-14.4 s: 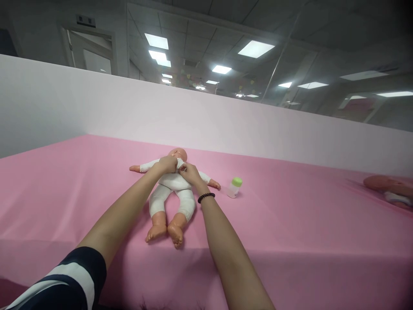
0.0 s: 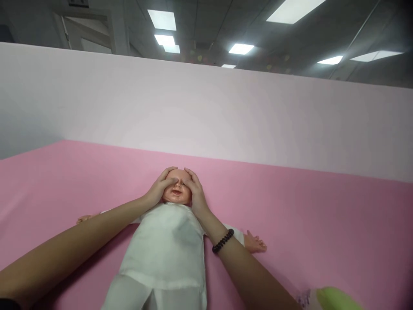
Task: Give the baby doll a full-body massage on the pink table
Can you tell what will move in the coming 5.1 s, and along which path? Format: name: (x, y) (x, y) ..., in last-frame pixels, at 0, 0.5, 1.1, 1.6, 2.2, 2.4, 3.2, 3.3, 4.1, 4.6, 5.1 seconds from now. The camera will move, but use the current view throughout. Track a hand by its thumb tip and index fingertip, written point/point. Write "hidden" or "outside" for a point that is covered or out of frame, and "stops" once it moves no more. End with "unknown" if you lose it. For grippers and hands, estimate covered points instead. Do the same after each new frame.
left hand: (178, 179)/(178, 170) (176, 177)/(178, 170) (176, 177)/(177, 170) (177, 177)/(178, 170) (178, 178)/(178, 170) (180, 179)/(178, 170) (178, 178)/(178, 170) (179, 178)/(178, 169) (176, 204)/(175, 169) stops
right hand: (185, 180)/(184, 170) (186, 181)/(185, 170) (186, 180)/(185, 170) (185, 180)/(185, 170) (184, 181)/(185, 170) (184, 181)/(185, 170) (185, 181)/(185, 170) (183, 181)/(185, 170) (178, 206)/(186, 169) stops

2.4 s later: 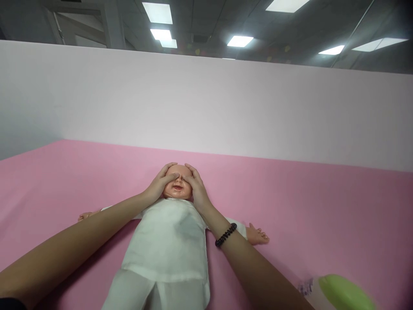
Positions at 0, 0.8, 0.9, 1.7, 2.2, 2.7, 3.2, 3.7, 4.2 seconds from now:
left hand: (180, 173)/(178, 165) (178, 172)/(178, 164) (179, 172)/(177, 164) (177, 198)/(175, 163) stops
right hand: (184, 175)/(185, 165) (185, 175)/(185, 165) (183, 175)/(185, 165) (178, 200)/(186, 163) stops

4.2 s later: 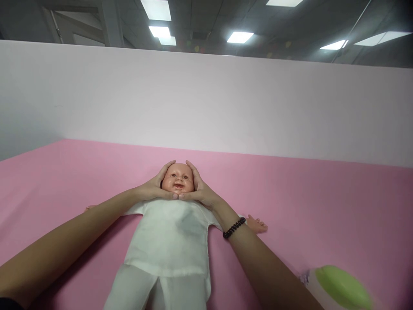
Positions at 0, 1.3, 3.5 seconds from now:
left hand: (176, 196)/(175, 160) (165, 193)/(168, 172) unknown
right hand: (181, 198)/(187, 160) (191, 192)/(195, 179) (251, 202)/(250, 203)

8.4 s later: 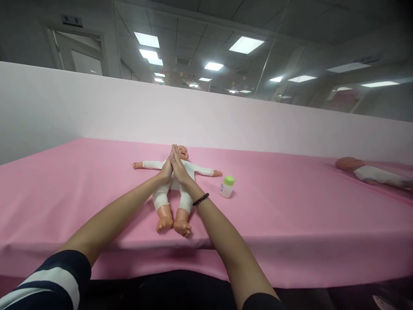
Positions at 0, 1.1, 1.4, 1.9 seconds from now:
left hand: (181, 155)/(184, 145) (169, 168)/(168, 173) (176, 169)/(176, 174) (175, 173)/(176, 165)
right hand: (170, 153)/(171, 144) (178, 170)/(186, 170) (181, 170)/(177, 170) (177, 171)/(182, 162)

